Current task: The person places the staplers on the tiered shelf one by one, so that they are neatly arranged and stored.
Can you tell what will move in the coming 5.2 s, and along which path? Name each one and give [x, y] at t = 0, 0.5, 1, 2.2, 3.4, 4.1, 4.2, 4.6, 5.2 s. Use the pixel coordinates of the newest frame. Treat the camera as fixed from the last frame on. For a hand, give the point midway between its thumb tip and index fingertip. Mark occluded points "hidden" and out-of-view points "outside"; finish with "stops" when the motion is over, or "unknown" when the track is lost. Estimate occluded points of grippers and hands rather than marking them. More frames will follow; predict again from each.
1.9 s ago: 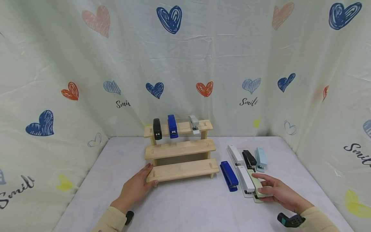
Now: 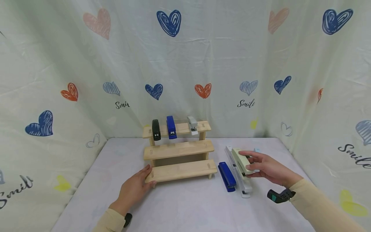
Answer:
pale green stapler: [243, 162] [210, 154] [180, 155] [159, 154] stops
right hand: [242, 161] [209, 153] [177, 152] [156, 153] [155, 152] [175, 151] [185, 150] [232, 155] [265, 154]

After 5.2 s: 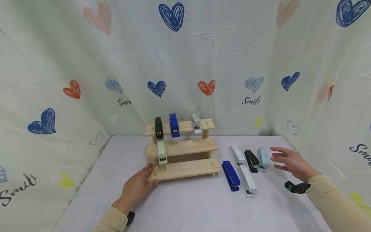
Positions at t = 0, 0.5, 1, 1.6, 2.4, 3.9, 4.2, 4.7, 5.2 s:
light blue stapler: [263, 158] [263, 158] [263, 158] [263, 158] [262, 158] [227, 148] [211, 153] [191, 151] [186, 151]
right hand: [271, 153] [265, 158] [265, 158] [264, 158] [264, 158] [228, 150] [210, 153] [189, 150] [183, 149]

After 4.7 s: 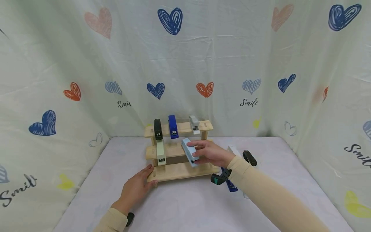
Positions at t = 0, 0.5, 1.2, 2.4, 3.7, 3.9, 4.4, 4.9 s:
light blue stapler: [190, 152] [185, 152] [181, 151] [178, 151] stops
right hand: [188, 150] [182, 150] [178, 149] [174, 148] [232, 146] [247, 148] [253, 158] [251, 159]

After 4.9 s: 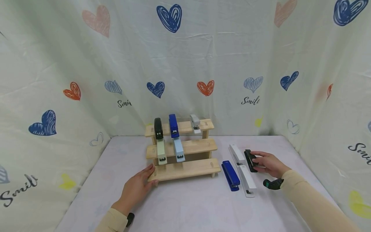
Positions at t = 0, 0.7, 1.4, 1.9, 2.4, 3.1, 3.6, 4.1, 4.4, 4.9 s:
black stapler: [251, 160] [251, 161] [251, 161] [251, 161] [251, 161] [251, 159] [252, 157] [244, 150] [229, 149] [207, 150]
right hand: [252, 159] [253, 159] [252, 158] [253, 158] [253, 158] [253, 158] [256, 155] [248, 149] [232, 147] [207, 147]

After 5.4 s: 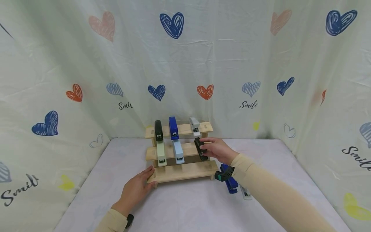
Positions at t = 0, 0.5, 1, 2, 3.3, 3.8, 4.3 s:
white stapler: [246, 192] [246, 192] [246, 192] [246, 192] [246, 192] [246, 192] [245, 178]
right hand: [198, 145] [197, 144] [197, 143] [197, 143] [228, 152] [249, 170] [245, 180]

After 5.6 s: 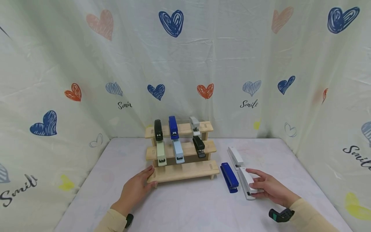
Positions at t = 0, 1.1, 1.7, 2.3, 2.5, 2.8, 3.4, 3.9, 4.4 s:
white stapler: [247, 183] [203, 182] [175, 184] [168, 181] [166, 181] stops
right hand: [248, 179] [201, 179] [171, 180] [165, 179] [165, 179] [163, 178] [163, 175] [162, 175] [173, 179]

